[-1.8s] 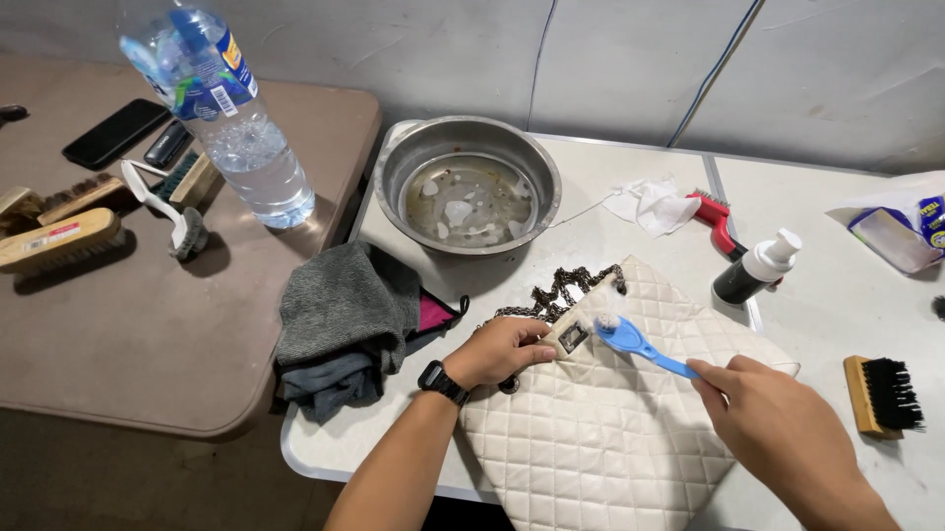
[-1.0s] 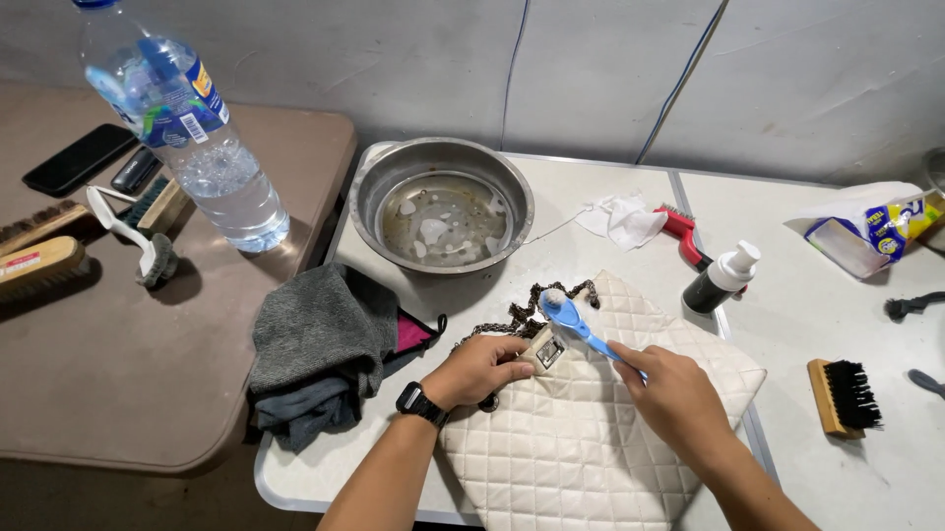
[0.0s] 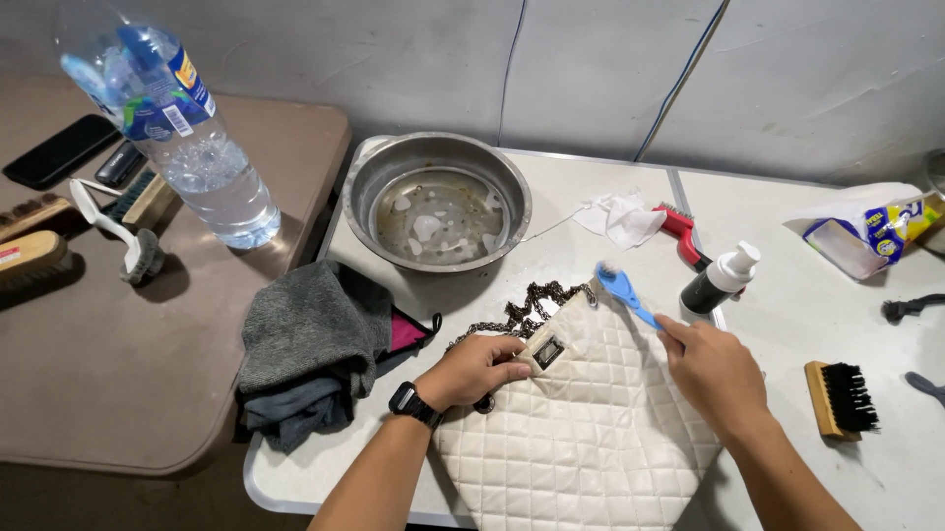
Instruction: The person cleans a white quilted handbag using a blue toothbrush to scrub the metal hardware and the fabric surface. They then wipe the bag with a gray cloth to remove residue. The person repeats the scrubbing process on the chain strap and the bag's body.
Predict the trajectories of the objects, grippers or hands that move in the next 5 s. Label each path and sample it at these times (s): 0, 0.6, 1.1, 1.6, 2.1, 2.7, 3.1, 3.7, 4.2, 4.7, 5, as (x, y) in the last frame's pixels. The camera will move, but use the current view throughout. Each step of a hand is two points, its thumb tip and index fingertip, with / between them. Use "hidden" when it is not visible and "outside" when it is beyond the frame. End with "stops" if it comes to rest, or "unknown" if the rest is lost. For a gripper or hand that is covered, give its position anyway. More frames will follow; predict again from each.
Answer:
blue long-handled brush: (647, 317) (662, 303) (649, 303) (637, 321) (641, 319) (640, 307) (633, 311) (619, 327) (635, 303) (638, 331) (639, 331)
left hand: (530, 368)/(533, 359) (530, 369)/(534, 363) (530, 368)/(534, 363) (531, 369)/(533, 364) (529, 370)/(532, 365) (527, 370)/(528, 365) (528, 368)/(531, 362) (531, 368)/(534, 362) (532, 368)/(523, 369) (531, 366)/(523, 368) (533, 368)/(510, 372)
right hand: (667, 333)/(659, 322) (676, 317)/(670, 306) (664, 319)/(657, 310) (653, 337)/(645, 326) (661, 334)/(652, 330) (658, 319)/(648, 314) (654, 328)/(646, 330) (645, 341)/(638, 348) (665, 317)/(650, 323) (658, 339)/(662, 370) (667, 345)/(653, 348)

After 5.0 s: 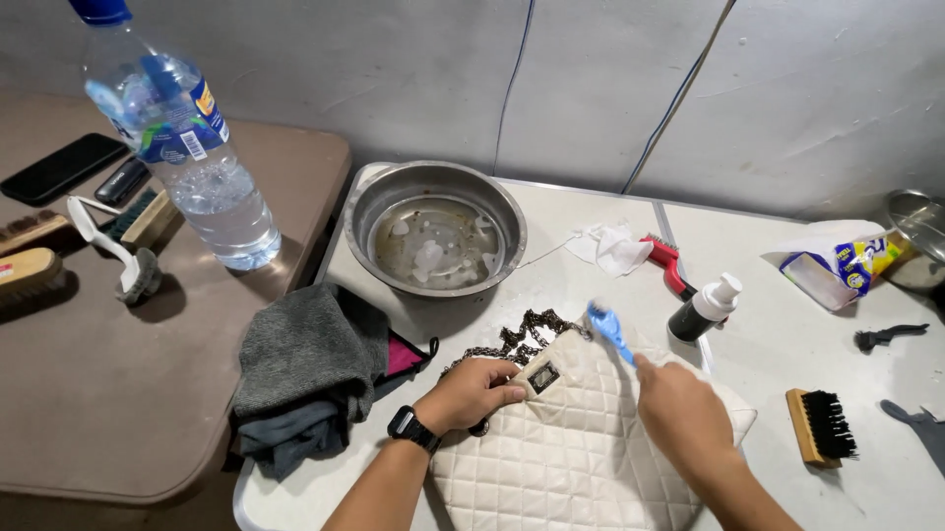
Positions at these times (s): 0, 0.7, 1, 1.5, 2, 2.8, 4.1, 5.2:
blue long-handled brush: (628, 355) (633, 371) (615, 343) (615, 334) (616, 351) (628, 383) (627, 386) (613, 395)
left hand: (526, 391)/(503, 396) (520, 390)/(522, 385) (519, 388)/(522, 383) (524, 391)/(529, 384) (525, 391)/(524, 395) (522, 389)/(522, 385) (525, 389)/(502, 396) (522, 391)/(510, 397)
right hand: (655, 370)/(641, 372) (657, 389)/(645, 378) (638, 361)/(624, 351) (636, 345)/(625, 346) (638, 364)/(623, 368) (656, 401)/(637, 387) (656, 410)/(635, 389) (652, 428)/(624, 395)

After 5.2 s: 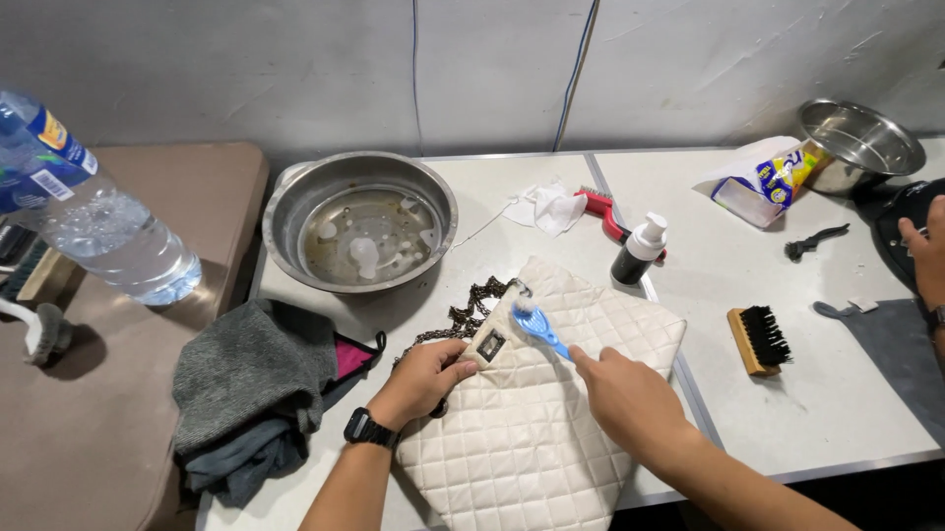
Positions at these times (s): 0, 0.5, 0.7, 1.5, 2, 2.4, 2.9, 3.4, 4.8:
blue long-handled brush: (563, 350) (534, 326) (558, 378) (529, 344) (558, 358) (588, 378) (555, 327) (563, 285) (585, 291)
left hand: (475, 365)/(466, 373) (477, 363)/(480, 366) (478, 365)/(478, 369) (480, 366)/(486, 370) (482, 364)/(483, 370) (483, 364)/(480, 371) (481, 362)/(487, 354) stops
right hand: (601, 373)/(574, 348) (567, 358)/(546, 328) (598, 411)/(569, 369) (566, 376)/(542, 342) (599, 390)/(572, 357) (645, 418)/(604, 373) (592, 348)/(566, 328) (593, 302)/(572, 289) (616, 308)/(594, 296)

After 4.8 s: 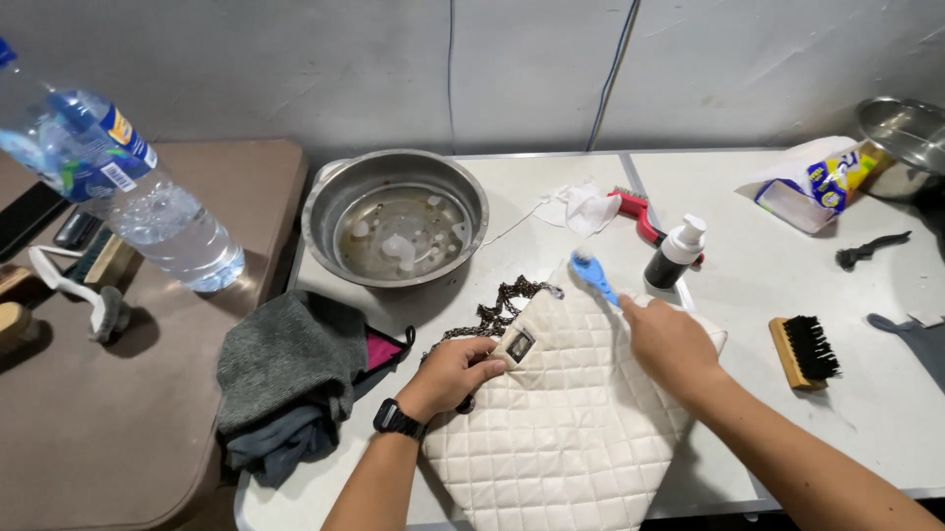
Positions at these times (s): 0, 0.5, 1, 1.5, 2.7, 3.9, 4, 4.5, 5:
blue long-handled brush: (611, 298) (582, 300) (624, 302) (616, 353) (754, 394) (770, 408) stops
gray cloth: (291, 355) (291, 355) (291, 355) (291, 355) (303, 345) (560, 315) (559, 311) (541, 267) (527, 284)
left hand: (505, 366)/(508, 359) (504, 366)/(507, 359) (501, 365)/(504, 358) (503, 364)/(505, 368) (311, 349)/(311, 344) (590, 377)/(612, 339) (612, 367)/(613, 328) (598, 269)/(582, 245) (579, 271)/(557, 267)
right hand: (643, 317)/(621, 304) (611, 312)/(592, 305) (652, 307)/(639, 305) (640, 371)/(624, 352) (770, 410)/(787, 389) (567, 421)/(578, 388) (569, 420)/(580, 393) (571, 416)/(576, 372) (575, 411)/(577, 372)

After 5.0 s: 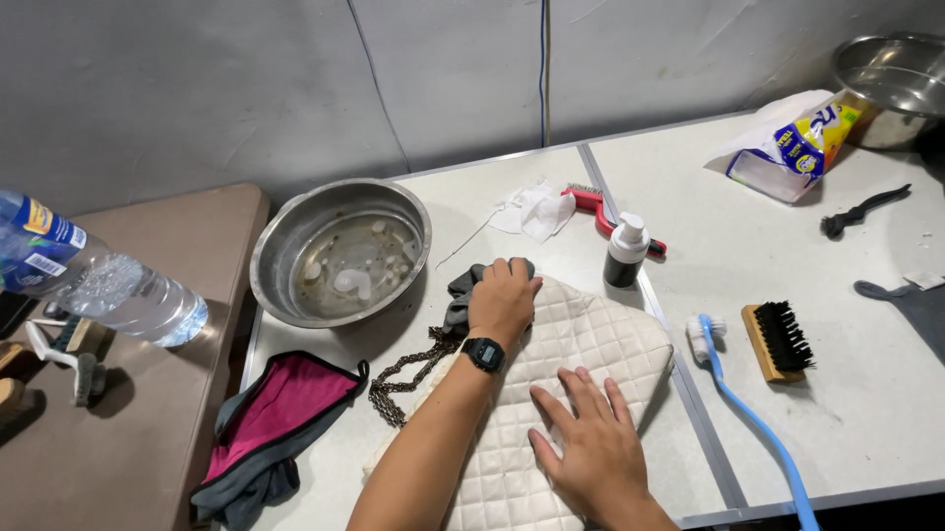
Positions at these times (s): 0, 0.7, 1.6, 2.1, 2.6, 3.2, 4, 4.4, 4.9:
gray cloth: (487, 299) (447, 354) (466, 346) (477, 315) (452, 369) (469, 349) (486, 325) (528, 368) (223, 432)
left hand: (540, 279)/(516, 278) (480, 360)/(463, 367) (479, 340)/(474, 346) (491, 321)/(501, 291) (464, 399)/(467, 366) (513, 342)/(491, 316) (526, 308)/(507, 275) (529, 407)/(544, 373) (166, 447)/(148, 421)

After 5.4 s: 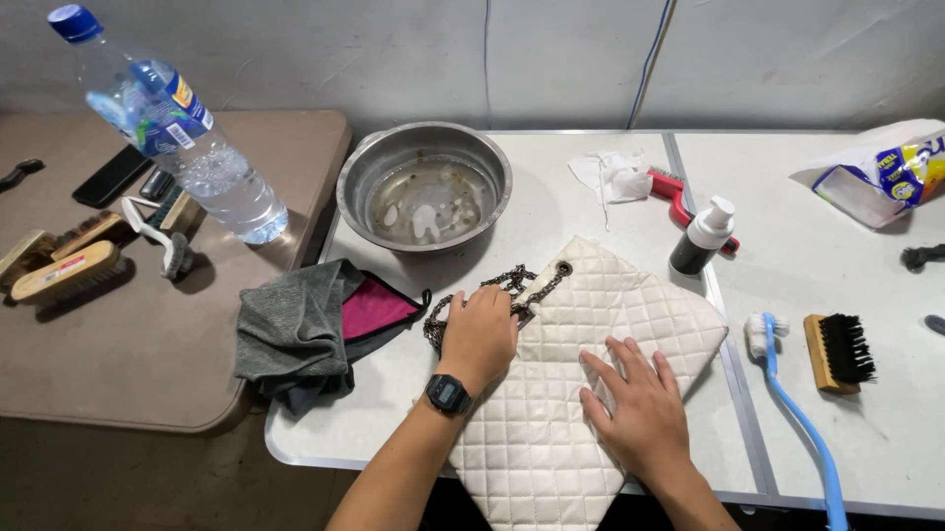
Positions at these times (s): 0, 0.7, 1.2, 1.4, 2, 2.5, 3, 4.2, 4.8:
gray cloth: (297, 324) (297, 324) (297, 324) (292, 314) (570, 343) (577, 326) (575, 334) (583, 370) (585, 317)
left hand: (515, 318)/(507, 308) (459, 268)/(457, 269) (405, 298)/(391, 285) (315, 333)/(290, 325) (574, 360)/(566, 337) (581, 345)/(574, 294) (580, 362)/(569, 323) (578, 410)/(566, 379) (576, 346)/(563, 302)
right hand: (584, 394)/(583, 356) (586, 404)/(583, 362) (589, 405)/(585, 365) (590, 406)/(586, 366) (595, 414)/(597, 368) (587, 409)/(599, 380) (591, 410)/(598, 362) (588, 413)/(607, 355) (590, 401)/(604, 372)

